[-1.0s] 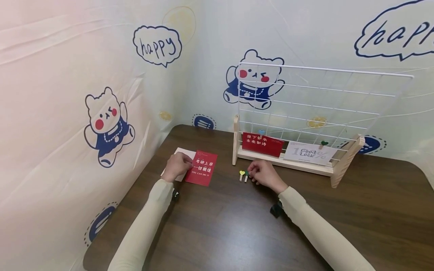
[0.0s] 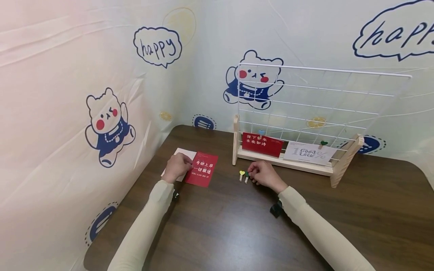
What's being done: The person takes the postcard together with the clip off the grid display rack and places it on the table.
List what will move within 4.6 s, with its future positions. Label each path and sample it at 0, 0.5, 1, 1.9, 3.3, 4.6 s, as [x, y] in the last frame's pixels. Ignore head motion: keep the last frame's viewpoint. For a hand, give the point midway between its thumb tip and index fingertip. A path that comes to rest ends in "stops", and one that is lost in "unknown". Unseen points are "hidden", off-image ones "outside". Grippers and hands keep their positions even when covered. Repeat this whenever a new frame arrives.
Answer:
left hand: [186, 164] [186, 164] [193, 160] [202, 159] [213, 162] [223, 166]
right hand: [243, 175] [243, 175] [244, 173] [247, 168] [249, 162] [251, 154]

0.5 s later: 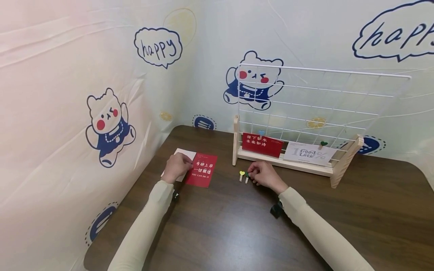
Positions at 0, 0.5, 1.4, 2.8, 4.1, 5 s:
left hand: [186, 164] [193, 160] [202, 160] [213, 162] [223, 166] [235, 158]
right hand: [243, 175] [244, 173] [247, 168] [249, 162] [251, 155] [252, 148]

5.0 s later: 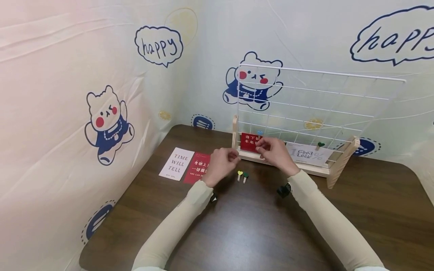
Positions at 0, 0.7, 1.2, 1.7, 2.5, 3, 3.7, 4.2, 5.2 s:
left hand: [234, 157] [237, 151] [239, 146] [240, 144] [240, 142] [240, 143] stops
right hand: [251, 148] [251, 143] [253, 140] [253, 135] stops

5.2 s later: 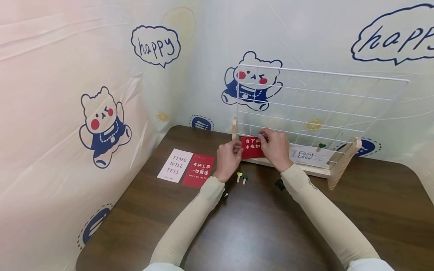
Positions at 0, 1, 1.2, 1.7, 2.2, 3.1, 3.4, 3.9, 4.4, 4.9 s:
red horizontal postcard: [255, 148] [255, 148] [256, 150] [256, 151] [255, 150] [253, 153] [251, 154] [247, 153] [243, 155] [240, 156]
blue heart clip: [261, 135] [262, 137] [261, 137] [262, 136] [262, 135] [264, 141] [264, 142] [262, 143] [263, 145] [264, 147]
left hand: [237, 146] [237, 147] [236, 147] [237, 147] [236, 146] [230, 149] [228, 149] [223, 149] [217, 151] [214, 152]
right hand: [253, 133] [253, 133] [253, 133] [254, 131] [254, 130] [259, 136] [259, 137] [258, 139] [259, 141] [259, 144]

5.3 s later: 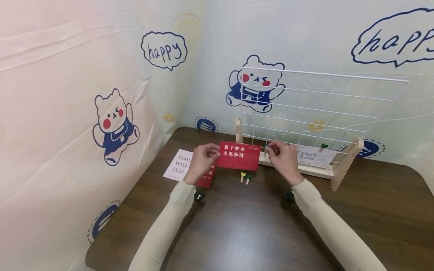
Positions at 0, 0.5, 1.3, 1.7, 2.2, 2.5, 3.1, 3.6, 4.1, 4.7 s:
red horizontal postcard: [239, 156] [236, 156] [230, 158] [226, 162] [222, 164] [218, 166] [209, 169] [201, 173] [195, 177] [187, 187]
blue heart clip: [266, 151] [265, 155] [261, 160] [262, 163] [259, 169] [257, 173] [256, 177] stops
left hand: [214, 152] [211, 152] [205, 154] [202, 158] [197, 160] [193, 162] [183, 165] [175, 169] [170, 173] [163, 181]
right hand: [262, 148] [261, 152] [256, 157] [257, 162] [256, 167] [255, 171] [254, 175] stops

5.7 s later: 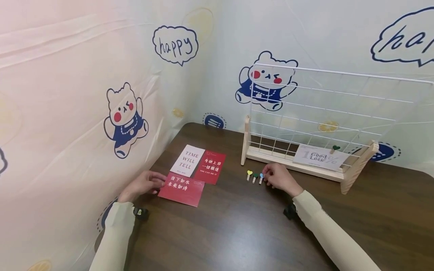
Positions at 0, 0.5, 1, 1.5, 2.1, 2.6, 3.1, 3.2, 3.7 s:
left hand: [160, 182] [156, 182] [155, 180] [156, 180] [156, 181] [161, 169] [175, 161] [178, 161] [193, 158]
right hand: [259, 177] [260, 177] [260, 176] [260, 177] [259, 176] [257, 175] [261, 169] [263, 166] [271, 157]

